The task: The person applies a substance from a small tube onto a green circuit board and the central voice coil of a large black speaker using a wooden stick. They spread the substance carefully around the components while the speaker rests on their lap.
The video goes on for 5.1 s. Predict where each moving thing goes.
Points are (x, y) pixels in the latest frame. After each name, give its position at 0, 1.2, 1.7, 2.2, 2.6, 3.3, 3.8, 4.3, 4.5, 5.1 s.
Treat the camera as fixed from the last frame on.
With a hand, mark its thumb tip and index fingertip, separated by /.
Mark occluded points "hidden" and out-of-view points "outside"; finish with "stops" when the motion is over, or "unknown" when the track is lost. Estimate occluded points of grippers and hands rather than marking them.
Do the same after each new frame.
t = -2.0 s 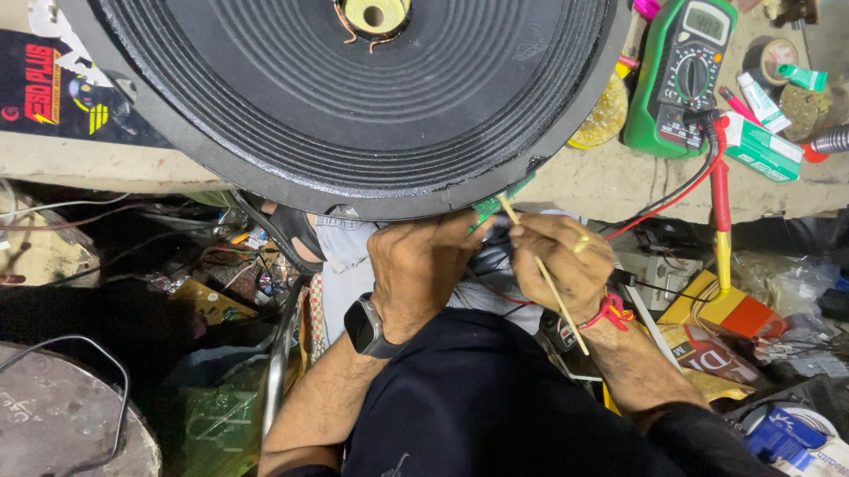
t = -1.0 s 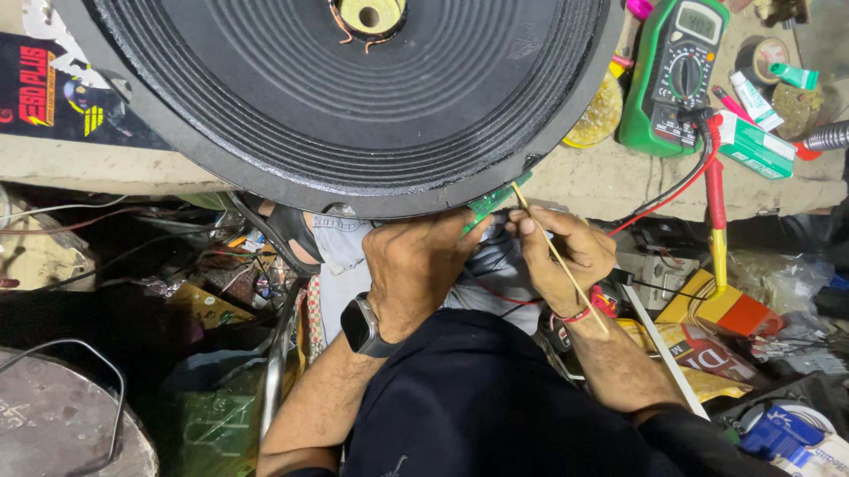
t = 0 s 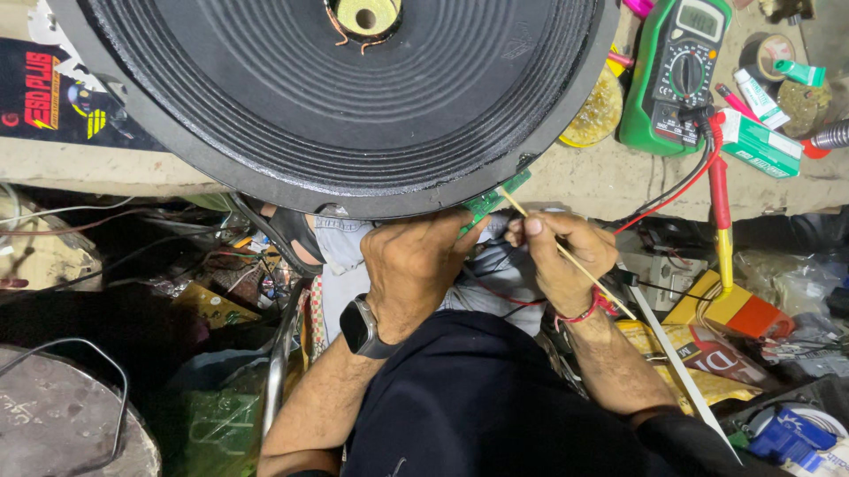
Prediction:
thin wooden stick: (566, 253) (574, 252) (557, 261) (550, 261) (574, 261) (587, 251) (579, 258) (570, 264) (576, 254) (568, 257)
right hand: (539, 213)/(534, 215) (543, 217)/(541, 215) (522, 226)/(531, 226) (524, 219)/(535, 219) (533, 217)/(537, 217) stops

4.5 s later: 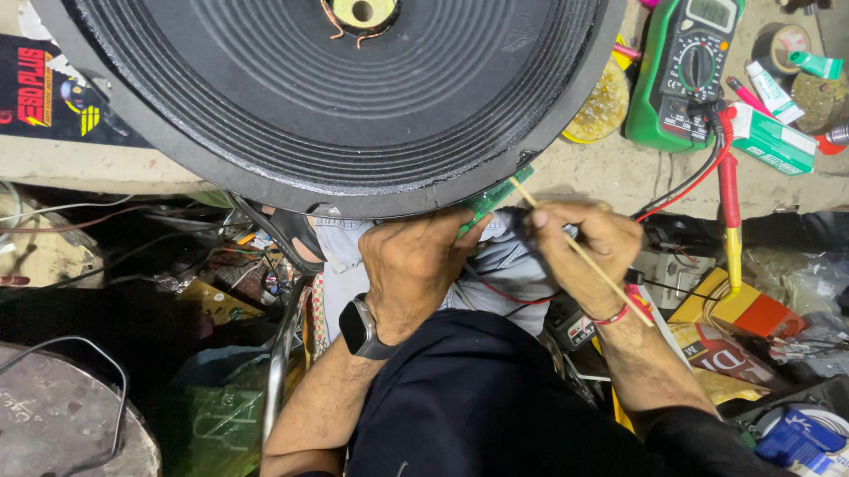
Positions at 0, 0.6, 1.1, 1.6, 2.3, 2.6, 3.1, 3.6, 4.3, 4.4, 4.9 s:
thin wooden stick: (581, 252) (573, 255) (562, 252) (558, 257) (589, 242) (599, 234) (603, 218) (645, 224) (662, 198) (673, 189) outside
green circuit board: (488, 200) (489, 198) (486, 199) (484, 196) (485, 196) (484, 195) (480, 198) (517, 205) (579, 193) (566, 189) (453, 196)
left hand: (487, 223)/(467, 217) (487, 221)/(469, 214) (489, 221)/(466, 213) (484, 223)/(460, 212) (479, 223)/(459, 213) (481, 225)/(458, 214) (481, 228)/(457, 224) (515, 238)/(486, 228) (567, 239)/(545, 229) (557, 239)/(533, 225) (442, 235)/(428, 220)
right hand: (537, 211)/(542, 212) (538, 212)/(541, 211) (530, 212)/(537, 208) (531, 230)/(529, 223) (558, 225)/(565, 213) (565, 219)/(565, 210) (578, 207)/(573, 206) (619, 218)/(623, 206) (677, 192)/(652, 194) (696, 183)/(669, 189) outside

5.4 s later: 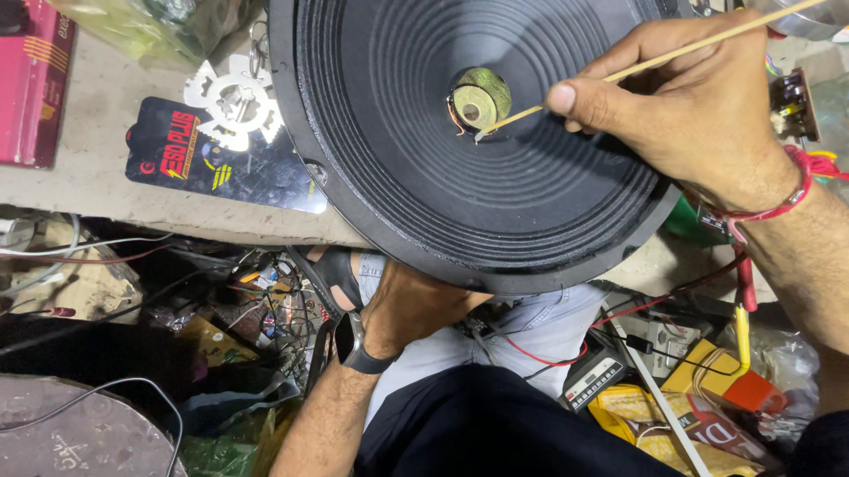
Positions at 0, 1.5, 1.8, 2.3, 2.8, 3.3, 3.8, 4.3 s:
thin wooden stick: (650, 64) (647, 72) (645, 72) (664, 82) (677, 85) (650, 94) (664, 101) (644, 99)
left hand: (495, 300)/(479, 272) (489, 299)/(485, 270) (489, 297)/(486, 275) (491, 300)/(488, 262) (488, 299)/(486, 270) (489, 294)/(490, 268) (495, 293)/(495, 262) (492, 303)/(497, 265)
right hand: (561, 87)/(584, 94) (549, 102)/(569, 103) (551, 96)/(574, 100) (556, 115)/(576, 107) (569, 101)/(588, 103) (562, 113)/(582, 108) (557, 122)/(576, 116) (545, 124)/(568, 114)

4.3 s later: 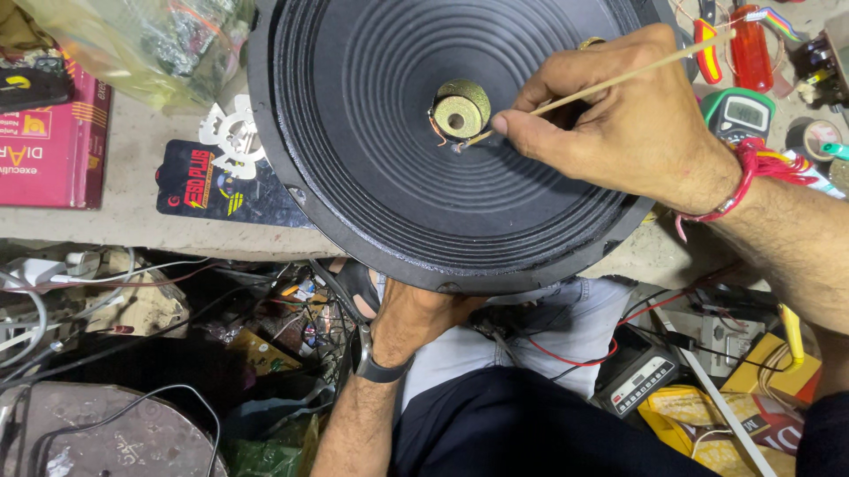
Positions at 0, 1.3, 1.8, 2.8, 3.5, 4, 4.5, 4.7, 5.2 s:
thin wooden stick: (597, 87) (597, 131) (603, 121) (599, 107) (600, 107) (578, 142) (613, 132) (597, 144) (635, 112)
right hand: (503, 122)/(527, 110) (503, 147)/(528, 135) (513, 135)/(536, 127) (510, 125)/(535, 119) (506, 124)/(527, 113) (497, 149)/(513, 135) (523, 135)/(529, 124) (519, 145)/(514, 126) (533, 124)/(543, 121)

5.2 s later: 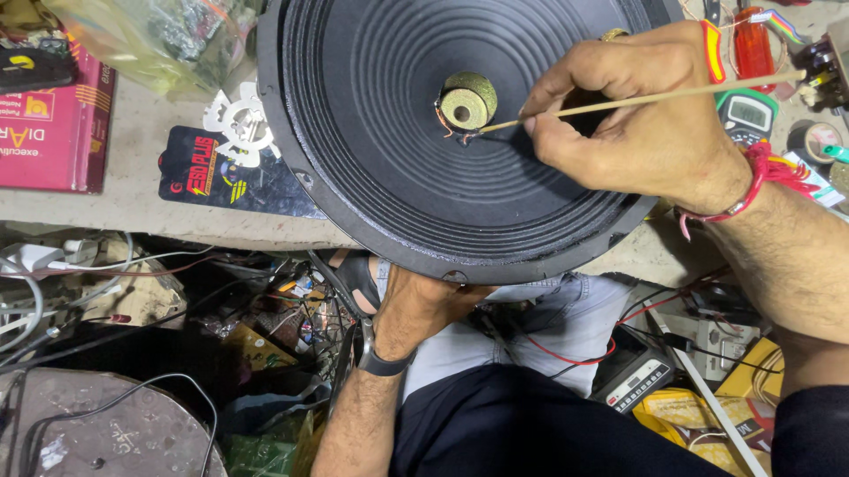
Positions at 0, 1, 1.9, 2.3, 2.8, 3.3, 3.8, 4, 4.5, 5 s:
thin wooden stick: (641, 99) (613, 95) (678, 300) (674, 294) (667, 299) (703, 313) (742, 338) (711, 285) (734, 72) (498, 40)
green circuit board: hidden hidden (551, 263) (573, 273) (567, 270) (577, 268) (595, 269) (601, 275) (535, 263) hidden
left hand: (494, 281)/(494, 254) (494, 284)/(495, 256) (537, 287)/(519, 251) (560, 296)/(539, 261) (558, 294)/(532, 262) (569, 293)/(547, 253) (592, 292)/(568, 249) (597, 298)/(583, 263) (521, 282)/(510, 250) (493, 283)/(486, 247)
right hand: (538, 113)/(547, 110) (540, 118)/(541, 105) (651, 283)/(664, 280) (642, 277)/(655, 275) (634, 286)/(650, 284) (665, 300)/(686, 299) (696, 310)/(725, 316) (715, 281)/(707, 288) (709, 95)/(727, 103) (450, 70)/(470, 64)

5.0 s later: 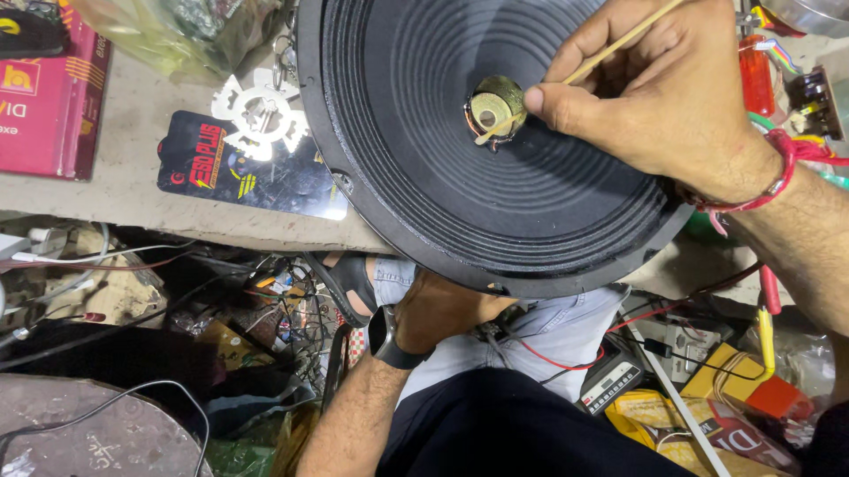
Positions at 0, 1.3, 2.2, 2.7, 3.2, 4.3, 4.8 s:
thin wooden stick: (586, 66) (587, 67) (629, 77) (635, 74) (624, 76) (619, 75) (614, 80)
right hand: (532, 89)/(553, 85) (532, 96)/(553, 88) (535, 115)/(546, 102) (540, 109)/(555, 101) (536, 110)/(552, 103) (543, 115)/(557, 103) (543, 116)/(556, 104)

